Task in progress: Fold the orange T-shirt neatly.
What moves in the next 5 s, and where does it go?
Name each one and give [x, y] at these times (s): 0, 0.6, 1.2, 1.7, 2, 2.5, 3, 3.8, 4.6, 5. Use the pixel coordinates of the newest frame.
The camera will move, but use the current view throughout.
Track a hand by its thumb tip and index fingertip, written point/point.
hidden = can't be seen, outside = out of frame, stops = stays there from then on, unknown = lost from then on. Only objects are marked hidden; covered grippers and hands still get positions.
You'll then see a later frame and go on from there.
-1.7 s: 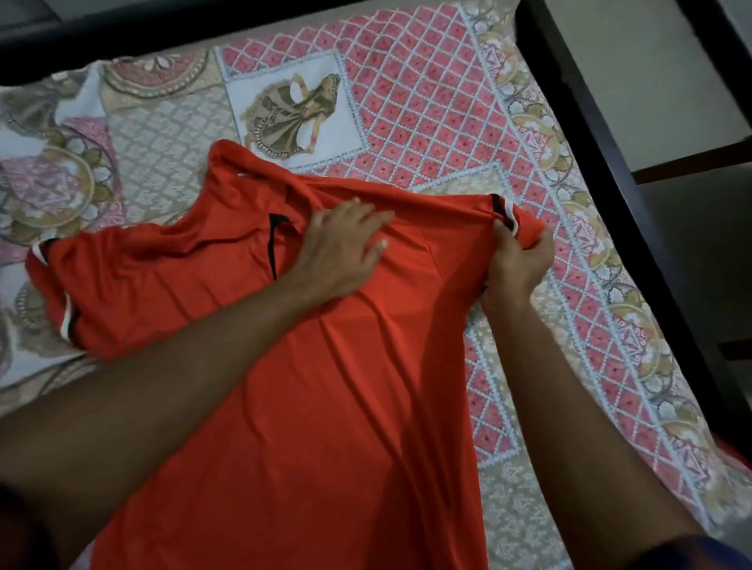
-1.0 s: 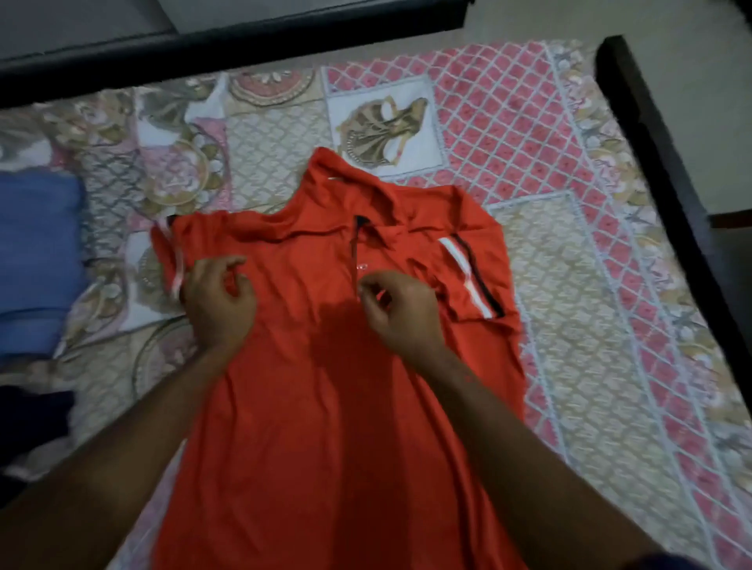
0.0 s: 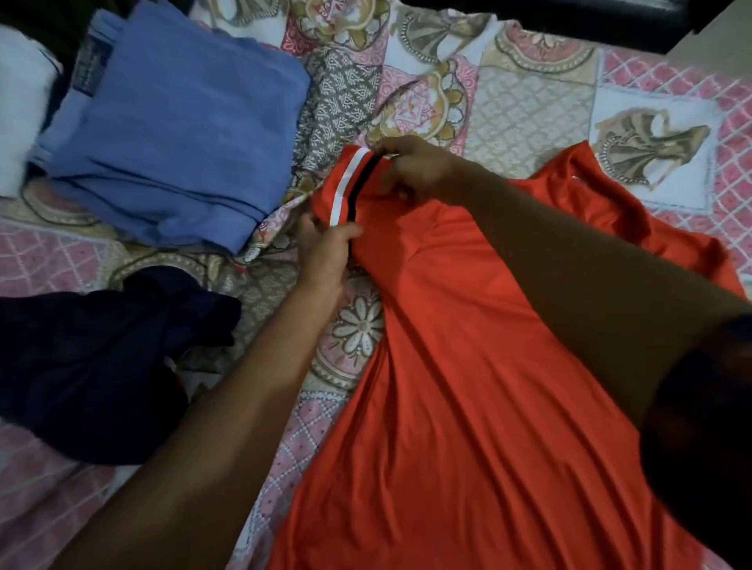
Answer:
orange T-shirt: [505, 382] [552, 424] [520, 432] [621, 472] [626, 441] [640, 444] [648, 456] [663, 520] outside outside
left hand: [361, 226]/[352, 212] [495, 288]/[480, 278] [389, 449]/[371, 422] outside unknown
right hand: [391, 192]/[374, 175] [514, 222]/[494, 219] [430, 229]/[448, 219] [623, 257]/[597, 213] [748, 302]/outside outside outside outside outside outside

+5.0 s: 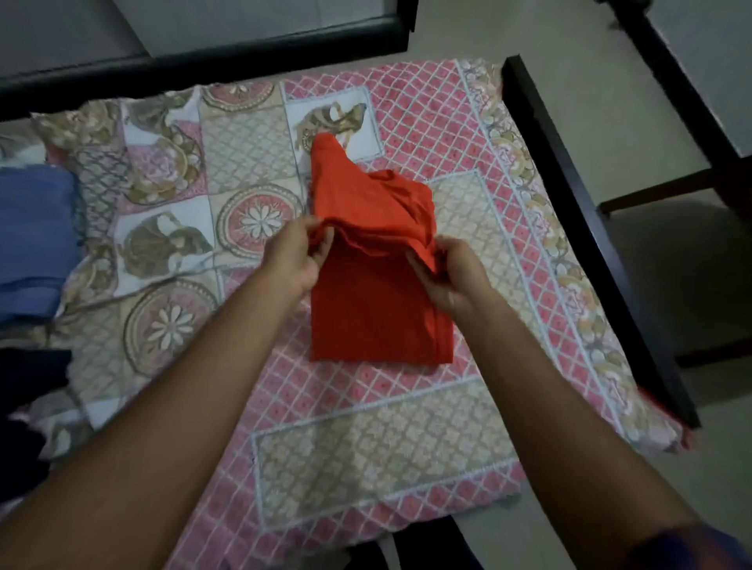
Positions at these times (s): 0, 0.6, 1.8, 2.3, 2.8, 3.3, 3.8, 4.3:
orange T-shirt: [376, 270] [378, 217] [360, 286] [363, 287] [296, 292] outside outside outside
left hand: [323, 227]/[320, 225] [371, 312]/[371, 269] [315, 243]/[317, 235] [330, 286]/[313, 292] [261, 298]/[271, 289] outside outside outside
right hand: [425, 248]/[427, 242] [402, 310]/[388, 278] [396, 239]/[384, 236] [386, 292]/[420, 289] [339, 292]/[343, 273] outside outside outside

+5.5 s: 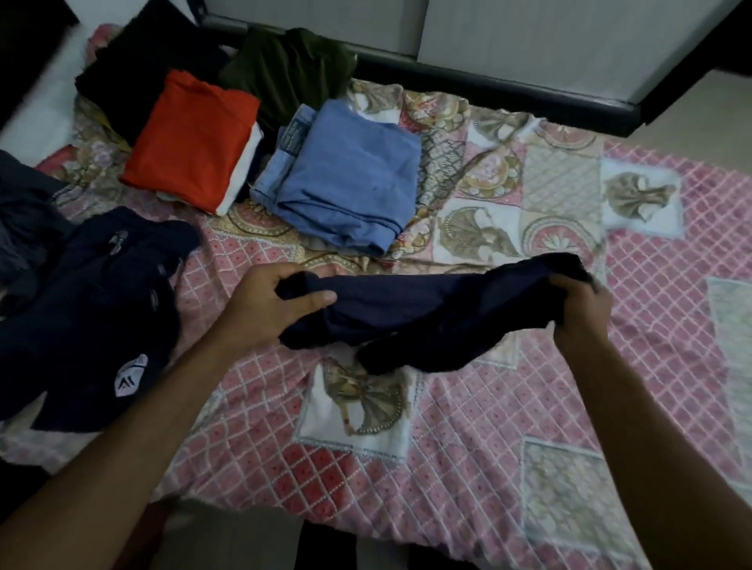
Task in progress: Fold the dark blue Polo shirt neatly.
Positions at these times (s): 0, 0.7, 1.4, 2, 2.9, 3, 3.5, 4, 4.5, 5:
dark blue polo shirt: [435, 311] [539, 347] [611, 327] [589, 408] [749, 379] outside outside outside outside outside
left hand: [331, 294]/[320, 300] [552, 311]/[571, 266] [650, 232]/[662, 206] [647, 342]/[674, 360] [715, 366]/[673, 343] [741, 359]/[698, 353] outside outside outside outside
right hand: [544, 285]/[554, 276] [607, 287]/[589, 291] outside [700, 361]/[678, 394] outside outside outside outside outside outside

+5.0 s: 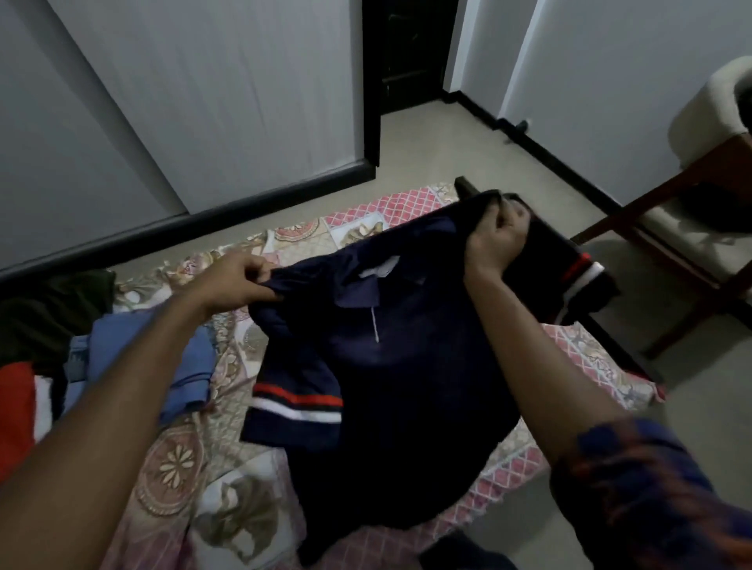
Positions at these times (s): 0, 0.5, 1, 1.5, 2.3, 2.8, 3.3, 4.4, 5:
dark blue polo shirt: [399, 376] [366, 338] [361, 340] [367, 352] [375, 358] [385, 341] [380, 351] [338, 367] [328, 365]
left hand: [283, 297]/[260, 285] [340, 335]/[323, 321] [313, 425]/[275, 434] [295, 473]/[288, 470] [406, 301]/[403, 285] [444, 288]/[436, 270] [352, 301]/[355, 294] [230, 349]/[224, 350] [234, 348]/[224, 332]
right hand: [498, 205]/[487, 206] [422, 308]/[428, 299] [446, 385]/[447, 366] [486, 421]/[489, 420] [433, 280]/[445, 290] [462, 281]/[473, 281] [397, 307]/[395, 307] [248, 317]/[230, 322] [246, 328]/[226, 335]

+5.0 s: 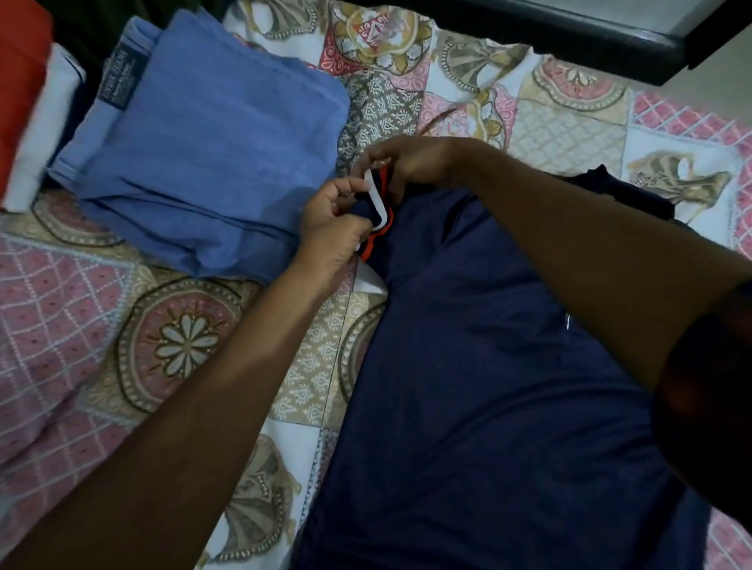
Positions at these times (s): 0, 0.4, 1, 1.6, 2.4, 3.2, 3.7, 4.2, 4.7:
dark blue polo shirt: [499, 388] [521, 387] [528, 421] [609, 466] [666, 480] outside outside [656, 441] [646, 402]
left hand: [367, 233]/[369, 191] [431, 254]/[446, 217] [403, 357]/[378, 338] [503, 556]/[490, 465] outside outside outside [640, 353]/[618, 335] [538, 506]/[573, 463]
right hand: [400, 206]/[363, 193] [458, 169]/[416, 140] [417, 237]/[452, 216] [616, 255]/[614, 245] outside outside outside outside/[747, 417] [655, 541]/[635, 501]

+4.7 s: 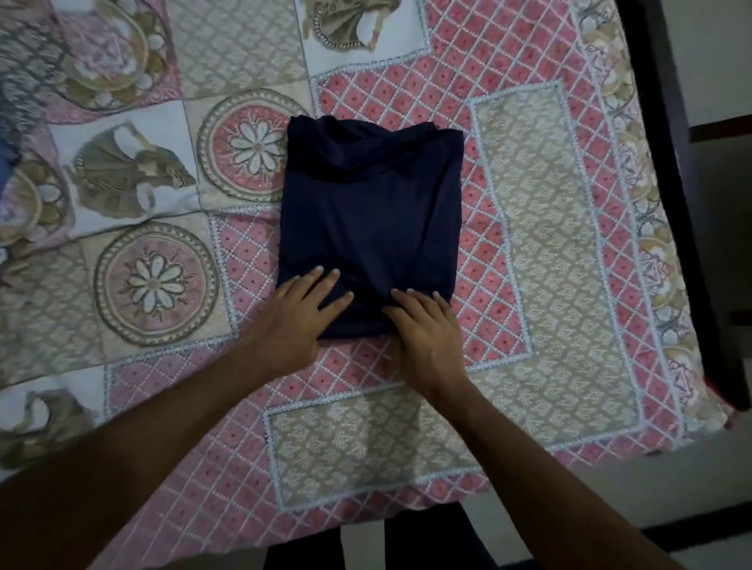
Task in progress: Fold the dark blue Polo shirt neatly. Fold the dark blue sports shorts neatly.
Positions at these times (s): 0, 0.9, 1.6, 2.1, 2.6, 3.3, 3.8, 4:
dark blue polo shirt: [370, 223] [372, 242] [362, 224] outside outside outside outside outside
left hand: [308, 346]/[340, 302] [337, 243]/[339, 201] [303, 260]/[332, 239] outside outside outside outside outside
right hand: [396, 331]/[387, 308] [417, 231]/[408, 208] [404, 257]/[393, 238] outside outside outside outside outside

